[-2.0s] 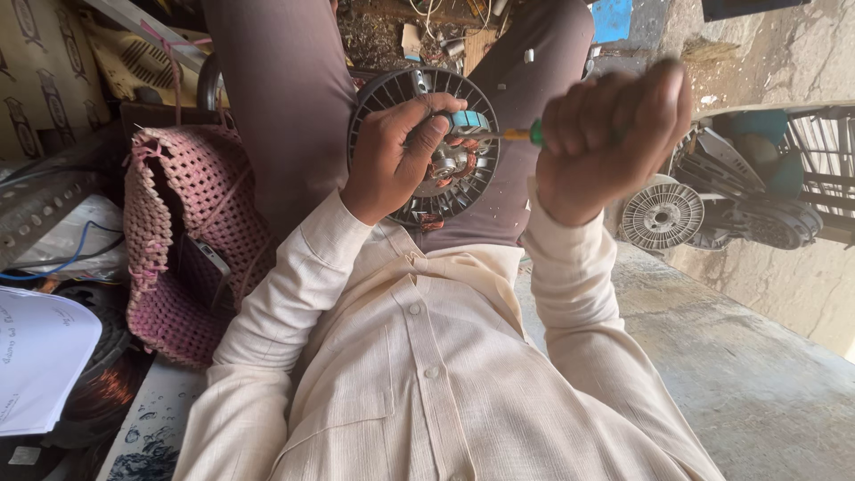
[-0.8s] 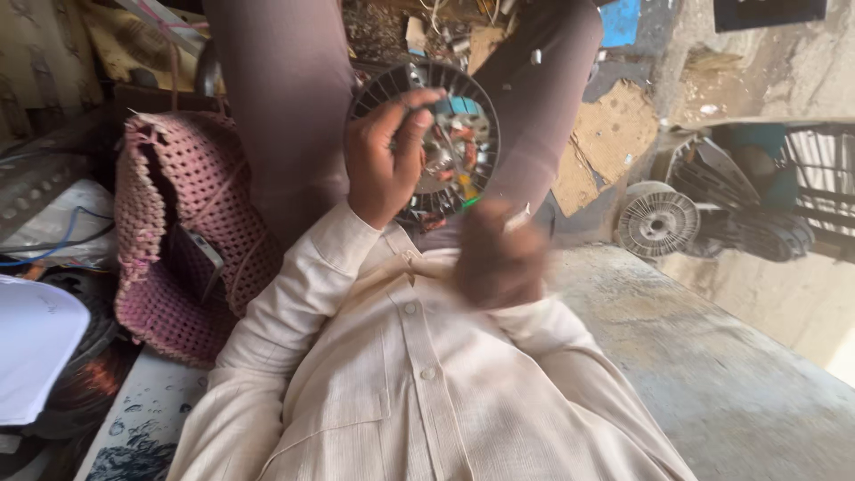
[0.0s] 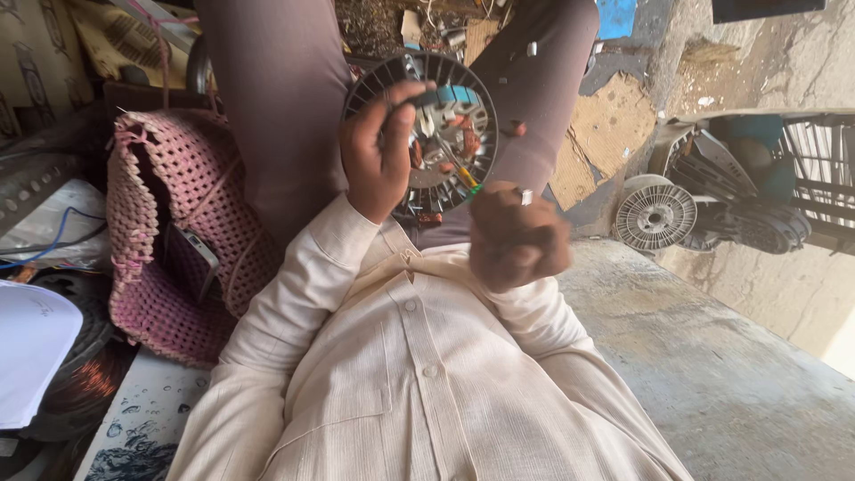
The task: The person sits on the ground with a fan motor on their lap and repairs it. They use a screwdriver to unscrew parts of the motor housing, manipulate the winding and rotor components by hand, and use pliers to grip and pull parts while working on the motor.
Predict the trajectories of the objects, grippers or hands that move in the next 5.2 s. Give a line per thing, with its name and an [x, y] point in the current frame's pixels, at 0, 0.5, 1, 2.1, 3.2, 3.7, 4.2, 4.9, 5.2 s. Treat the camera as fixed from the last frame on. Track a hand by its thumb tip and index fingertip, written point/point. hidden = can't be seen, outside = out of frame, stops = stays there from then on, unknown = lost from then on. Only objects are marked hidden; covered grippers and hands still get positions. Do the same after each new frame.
green-handled screwdriver: [472, 187] [540, 138] hidden hidden [486, 100] [491, 136] [493, 151] [474, 108] [471, 118]
blue-rimmed motor stator with shaft: [442, 123] [444, 136] [444, 130] [445, 141] [451, 135] [445, 138] [444, 147] [442, 128] [436, 129]
left hand: [408, 109]/[423, 92] [406, 125]/[418, 107] [433, 122]/[436, 104] [439, 127]/[441, 109] [436, 119]/[439, 103] [424, 127]/[429, 112] [437, 143]/[437, 126] [472, 63]/[451, 62] [482, 58]/[450, 55]
right hand: [544, 258]/[541, 237] [667, 111]/[636, 124] outside/[567, 8] [562, 85]/[536, 121] outside/[516, 10] [555, 47]/[542, 55] [572, 103]/[564, 98] outside/[532, 48] [527, 14]/[512, 75]

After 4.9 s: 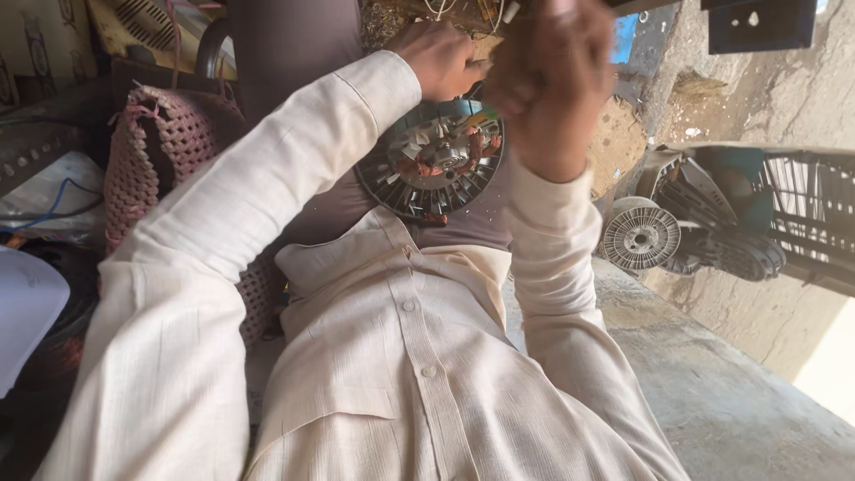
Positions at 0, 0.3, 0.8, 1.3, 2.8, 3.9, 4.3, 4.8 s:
green-handled screwdriver: [489, 112] [488, 119] [462, 181] [436, 206] [541, 110] [498, 131] [503, 124] [482, 118]
blue-rimmed motor stator with shaft: [448, 134] [441, 134] [437, 145] [423, 132] [450, 126] [441, 137] [447, 136] [425, 143]
left hand: [482, 73]/[461, 70] [492, 69]/[461, 64] [492, 79]/[454, 89] [480, 69]/[455, 68] [430, 103]/[449, 97] [422, 116]/[444, 95] [431, 107]/[450, 100] [477, 72]/[454, 71]
right hand: [571, 2]/[549, 59] [553, 24]/[530, 81] [509, 256]/[493, 243] [421, 280]/[437, 277] [695, 53]/[635, 80] [557, 85]/[567, 109] [568, 62]/[567, 75] [531, 35]/[517, 43]

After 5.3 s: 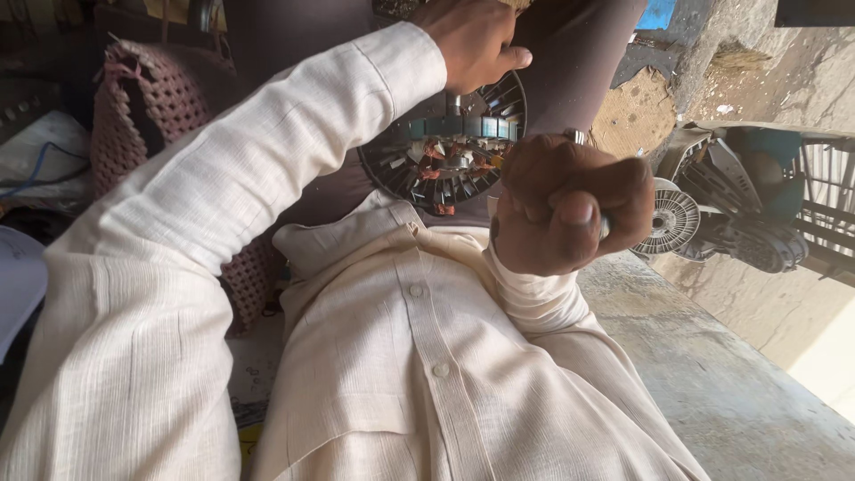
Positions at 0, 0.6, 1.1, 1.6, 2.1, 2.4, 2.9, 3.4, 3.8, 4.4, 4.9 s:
green-handled screwdriver: [514, 176] [528, 119] [504, 190] [526, 252] [536, 247] [601, 255] [584, 182] [549, 105] [541, 98] [522, 152] [497, 188]
blue-rimmed motor stator with shaft: [454, 138] [457, 122] [461, 162] [466, 175] [461, 169] [466, 158] [464, 118] [484, 124] [458, 114] [440, 137] [444, 144]
left hand: [526, 57]/[478, 60] [528, 43]/[499, 31] [527, 70]/[491, 70] [520, 84]/[507, 80] [536, 61]/[496, 102] [512, 25]/[463, 80] [517, 68]/[497, 45] [507, 29]/[502, 46] [512, 14]/[483, 3] [516, 49]/[486, 38] [525, 56]/[497, 44]
right hand: [589, 201]/[576, 198] [612, 82]/[611, 101] [570, 251]/[575, 243] [569, 328]/[588, 331] [600, 318]/[598, 315] [730, 330]/[699, 308] [690, 232]/[683, 229] [637, 65]/[635, 69] [633, 11]/[585, 48] [591, 166]/[563, 172] [578, 272]/[552, 242]

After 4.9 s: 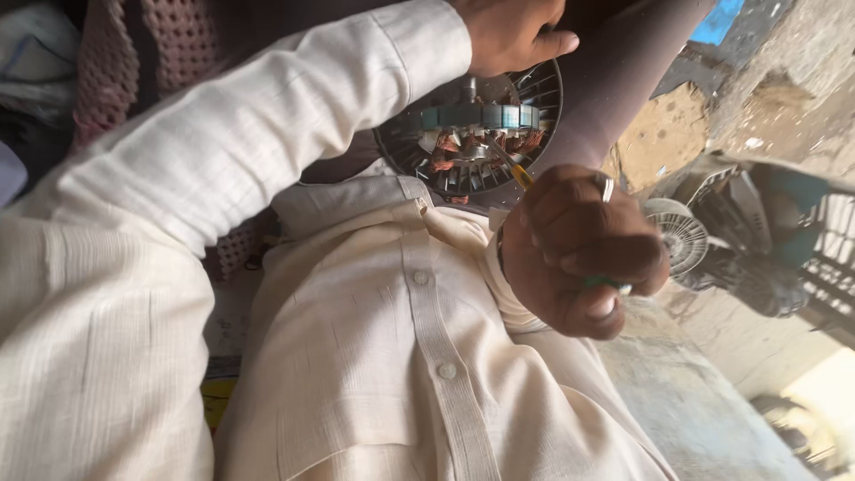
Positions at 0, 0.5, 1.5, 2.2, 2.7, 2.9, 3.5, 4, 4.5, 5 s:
green-handled screwdriver: [528, 184] [510, 196] [579, 184] [493, 143] [708, 229] [683, 171] [567, 138] [566, 128] [581, 115] [581, 115]
blue-rimmed motor stator with shaft: [472, 126] [474, 103] [489, 93] [482, 95] [501, 98] [510, 98] [492, 98] [495, 100] [524, 92] [510, 85]
left hand: [577, 43]/[548, 25] [584, 16]/outside [569, 19]/[521, 14] [565, 20]/[518, 11] unknown
right hand: [605, 297]/[579, 257] [560, 323]/[545, 291] [653, 279]/[624, 263] [503, 264]/[499, 254] [745, 303]/[807, 295] [702, 198]/[751, 187] [530, 178]/[550, 164] [521, 149]/[544, 131] [528, 137]/[562, 106] [505, 113]/[518, 118]

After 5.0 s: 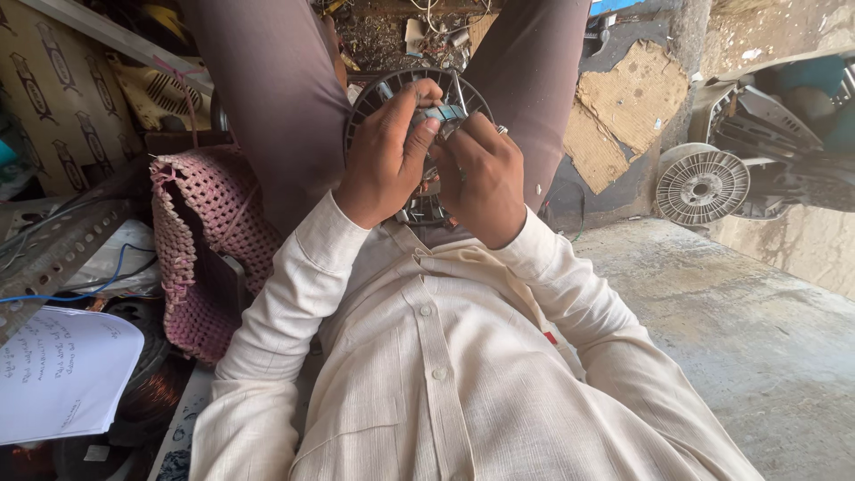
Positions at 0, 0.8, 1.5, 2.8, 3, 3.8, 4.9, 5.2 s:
left hand: [434, 117]/[436, 90] [417, 127]/[419, 99] [411, 134]/[415, 104] [446, 100]/[453, 84] [450, 110]/[449, 97] [452, 112]/[447, 98] [439, 121]/[448, 89] [434, 123]/[442, 79]
right hand: [435, 152]/[445, 151] [507, 177]/[519, 175] [459, 162]/[457, 148] [425, 143]/[429, 144] [424, 145]/[423, 144] [426, 158]/[426, 155] [435, 156]/[432, 156] [441, 159]/[439, 152]

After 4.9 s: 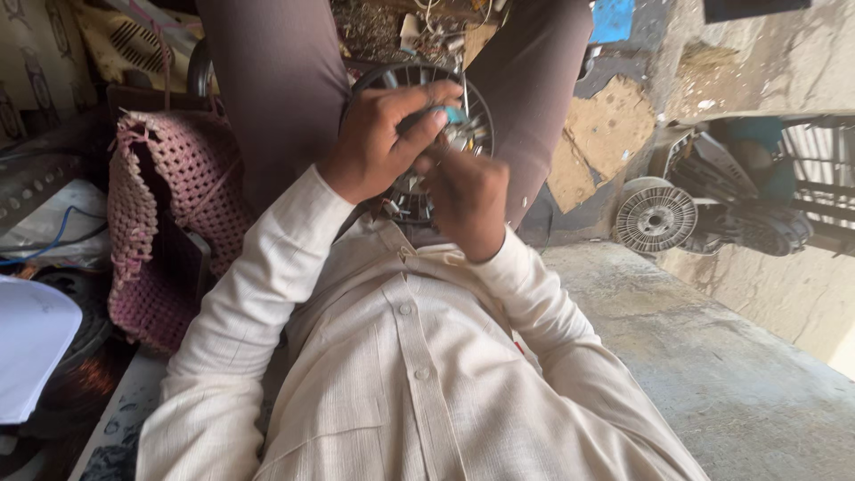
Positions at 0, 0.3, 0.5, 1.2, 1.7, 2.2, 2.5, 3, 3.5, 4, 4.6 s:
green-handled screwdriver: [481, 150] [481, 150] [481, 150] [481, 150] [481, 150] [481, 150] [481, 150] [481, 150] [481, 150] [485, 164] [575, 134]
blue-rimmed motor stator with shaft: [441, 134] [440, 130] [441, 136] [434, 124] [421, 134] [421, 134] [421, 134] [421, 134] [421, 134] [419, 142] [411, 140]
clump of copper winding: [444, 220] [444, 220] [444, 220] [444, 220] [444, 220] hidden hidden hidden outside hidden hidden
small copper wire scrap: hidden hidden hidden hidden hidden [363, 209] outside hidden hidden hidden hidden
left hand: [448, 120]/[461, 90] [443, 122]/[457, 79] [441, 118]/[451, 71] [428, 113]/[435, 73] [390, 208]/[374, 214] [362, 204]/[341, 201] outside unknown
right hand: [437, 155]/[434, 155] [442, 159]/[440, 152] [439, 156]/[434, 164] [454, 173]/[458, 153] [497, 222]/[494, 199] [461, 237]/[457, 224] [456, 237]/[455, 220] [531, 94]/[528, 90] outside [475, 197]/[485, 144] [601, 190]/[603, 168]

